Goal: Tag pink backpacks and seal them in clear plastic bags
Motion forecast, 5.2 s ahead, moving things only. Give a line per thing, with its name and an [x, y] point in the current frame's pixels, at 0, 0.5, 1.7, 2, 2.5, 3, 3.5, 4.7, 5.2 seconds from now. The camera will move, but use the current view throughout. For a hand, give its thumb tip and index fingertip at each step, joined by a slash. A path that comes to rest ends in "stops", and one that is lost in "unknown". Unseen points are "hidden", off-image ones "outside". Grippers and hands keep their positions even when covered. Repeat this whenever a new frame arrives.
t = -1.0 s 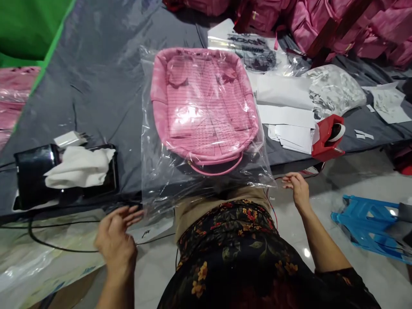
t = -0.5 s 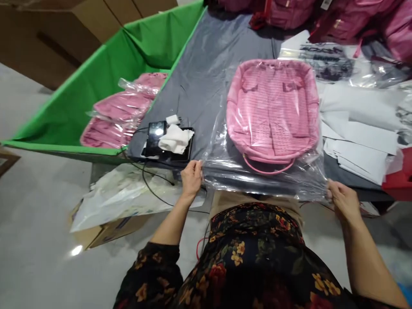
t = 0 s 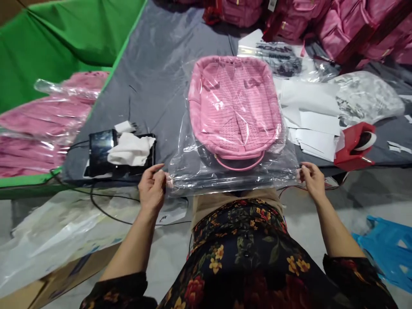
left hand: [166, 170]/[163, 166] [176, 181]/[186, 173] [166, 165]/[177, 170] [177, 156]/[178, 159] [246, 167]/[237, 155] [237, 159]/[233, 161] [237, 147]/[233, 153] [233, 150]/[230, 156] [237, 145]/[235, 151]
right hand: [299, 167]/[298, 165] [295, 175]/[283, 171] [309, 156]/[299, 157] [309, 148]/[300, 153] [311, 149]/[300, 155] [313, 150]/[301, 155] [301, 145]/[298, 155] [364, 163]/[362, 174] [268, 162]/[278, 161]

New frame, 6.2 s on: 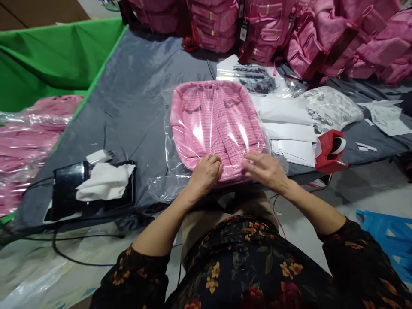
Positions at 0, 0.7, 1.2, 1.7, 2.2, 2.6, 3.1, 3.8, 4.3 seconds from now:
pink backpack in clear plastic bag: [217, 129] [219, 130] [215, 130] [211, 130] [210, 132] [209, 128] [220, 130] [182, 111] hidden
left hand: [221, 163]/[221, 169] [189, 168]/[189, 172] unknown
right hand: [247, 168]/[242, 162] [293, 158]/[287, 149] [339, 156]/[336, 166] [342, 167]/[344, 177] [208, 177]/[222, 172] [201, 161]/[209, 156] [237, 161]/[240, 158] [223, 177]/[222, 164] [149, 206]/[129, 203]

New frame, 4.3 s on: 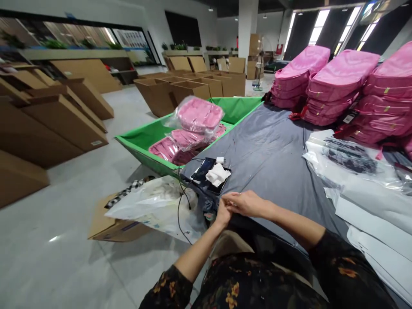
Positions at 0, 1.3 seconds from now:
stack of pink backpacks: [331, 100] [320, 96]
pink patterned backpack: [343, 70] [324, 80]
right hand: [231, 206]/[224, 196] [304, 123]/[307, 121]

